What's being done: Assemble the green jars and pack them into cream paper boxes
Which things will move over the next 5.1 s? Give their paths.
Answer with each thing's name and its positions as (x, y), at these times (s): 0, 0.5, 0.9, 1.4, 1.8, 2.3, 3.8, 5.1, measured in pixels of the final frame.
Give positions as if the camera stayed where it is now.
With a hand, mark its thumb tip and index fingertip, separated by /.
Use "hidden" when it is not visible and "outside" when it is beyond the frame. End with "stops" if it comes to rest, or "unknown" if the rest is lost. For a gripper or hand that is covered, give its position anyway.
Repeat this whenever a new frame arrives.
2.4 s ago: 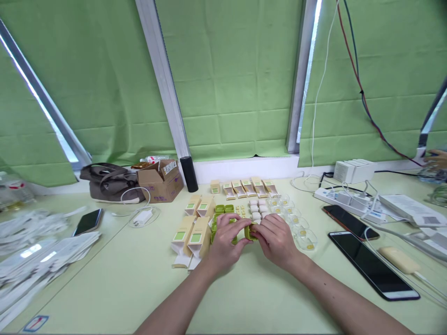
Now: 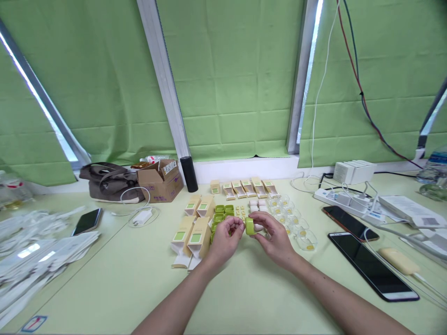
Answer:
left hand: (246, 225)/(244, 229) (246, 224)/(243, 229) (246, 225)/(243, 228) (245, 224)/(242, 229) (245, 224)/(242, 227) (244, 222)/(240, 226) (248, 232)/(246, 214) (246, 231)/(245, 217)

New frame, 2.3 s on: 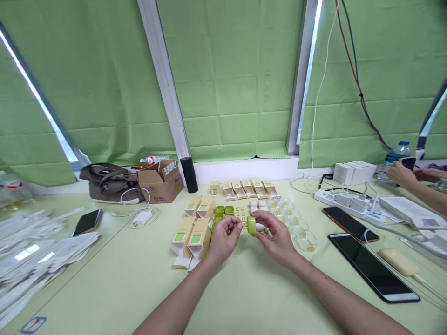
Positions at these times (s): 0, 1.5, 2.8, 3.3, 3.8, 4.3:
left hand: (244, 223)/(241, 227) (248, 233)/(246, 215) (246, 232)/(245, 218) (246, 232)/(245, 218) stops
right hand: (255, 231)/(253, 217) (256, 231)/(256, 218) (258, 233)/(247, 224) (259, 233)/(249, 228) (259, 235)/(248, 228) (256, 233)/(251, 218)

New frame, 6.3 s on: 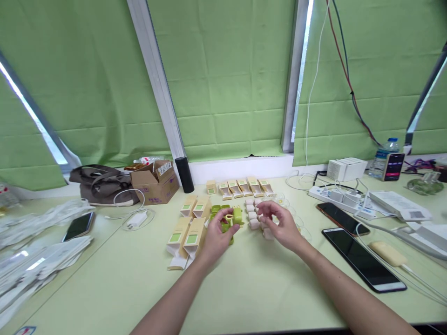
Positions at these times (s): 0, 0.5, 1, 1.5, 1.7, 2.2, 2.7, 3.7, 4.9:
green jar lid with ring handle: (232, 215) (227, 210) (226, 211) (229, 213) (231, 213) (232, 215) (235, 219) (243, 225) (244, 225)
white inner jar: (267, 234) (268, 232) (259, 220) (258, 217) (258, 219) (256, 218) (253, 217) (251, 223) (250, 223)
right hand: (260, 217)/(257, 210) (273, 239)/(268, 229) (264, 226)/(259, 216) (262, 224)/(258, 212) (260, 225)/(256, 214) (253, 223)/(252, 209) (251, 221)/(251, 212) (250, 222)/(247, 226) (249, 221)/(245, 224)

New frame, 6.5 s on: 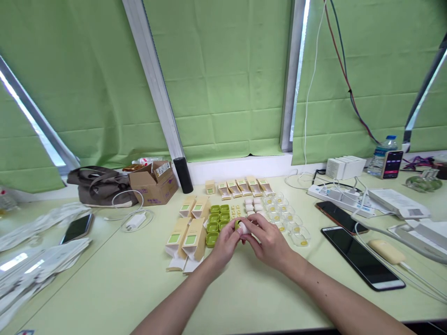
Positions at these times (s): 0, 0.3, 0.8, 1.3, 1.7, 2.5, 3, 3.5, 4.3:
green jar lid with ring handle: (237, 226) (236, 225) (236, 227) (236, 227) (237, 227) (238, 227) (244, 221) (248, 218) (233, 216)
white inner jar: (242, 228) (241, 228) (239, 227) (238, 226) (238, 225) (240, 224) (247, 217) (244, 222) (238, 219)
left hand: (244, 228)/(248, 221) (245, 226)/(247, 218) (248, 232)/(247, 219) (244, 228)/(244, 221) (242, 227)/(245, 220) (249, 232)/(241, 213) (241, 228)/(237, 207) (244, 233)/(243, 212) (237, 221)/(232, 209)
right hand: (247, 234)/(238, 220) (247, 234)/(238, 217) (246, 236)/(238, 216) (244, 233)/(240, 218) (244, 233)/(240, 218) (250, 234)/(245, 221) (247, 227)/(248, 213) (248, 225)/(249, 212) (284, 197)/(283, 199)

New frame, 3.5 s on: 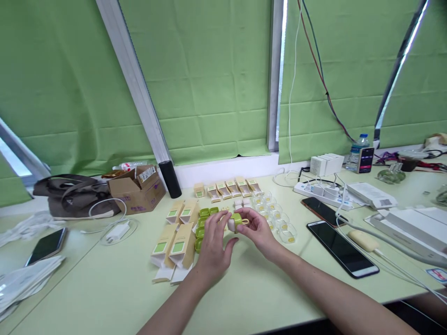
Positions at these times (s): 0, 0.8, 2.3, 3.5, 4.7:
green jar lid with ring handle: (236, 220) (221, 220) (209, 220) (208, 219) (215, 219)
white inner jar: (232, 224) (226, 221) (215, 216) (214, 217) (217, 226)
clear outer jar with yellow label: (287, 234) (287, 234) (243, 211) (243, 213) (227, 227)
left hand: (233, 236)/(231, 214) (225, 224)/(220, 212) (208, 215)/(215, 214) (207, 215)/(213, 214) (216, 225)/(214, 211)
right hand: (236, 227)/(237, 214) (271, 197)/(270, 199) (250, 199)/(248, 207) (245, 222)/(244, 196) (227, 232)/(229, 219)

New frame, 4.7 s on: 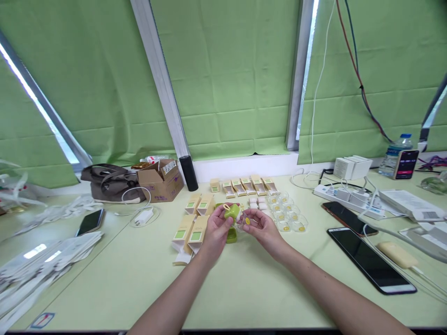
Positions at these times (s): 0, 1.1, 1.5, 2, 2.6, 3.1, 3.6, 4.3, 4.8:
green jar lid with ring handle: (232, 213) (237, 217) (238, 216) (242, 213) (246, 212) (245, 212) (242, 214) (259, 206) (244, 211)
white inner jar: (233, 220) hidden hidden (244, 218) (246, 219) (246, 219) (244, 219) (257, 211) (245, 217)
clear outer jar with yellow label: (244, 221) (245, 222) (245, 222) (246, 218) (247, 219) (246, 219) (244, 218) (257, 210) (246, 215)
left hand: (234, 218)/(231, 205) (239, 226)/(237, 210) (239, 225)/(238, 210) (238, 218)/(233, 204) (243, 226)/(241, 210) (244, 224)/(240, 209) (241, 224)/(238, 208) (239, 222)/(239, 211) (240, 221)/(236, 205)
right hand: (243, 226)/(245, 214) (245, 227)/(246, 215) (244, 228)/(247, 214) (244, 228)/(250, 207) (242, 228)/(249, 210) (242, 228)/(248, 207) (244, 224)/(250, 206) (266, 209)/(255, 209) (251, 223)/(258, 203)

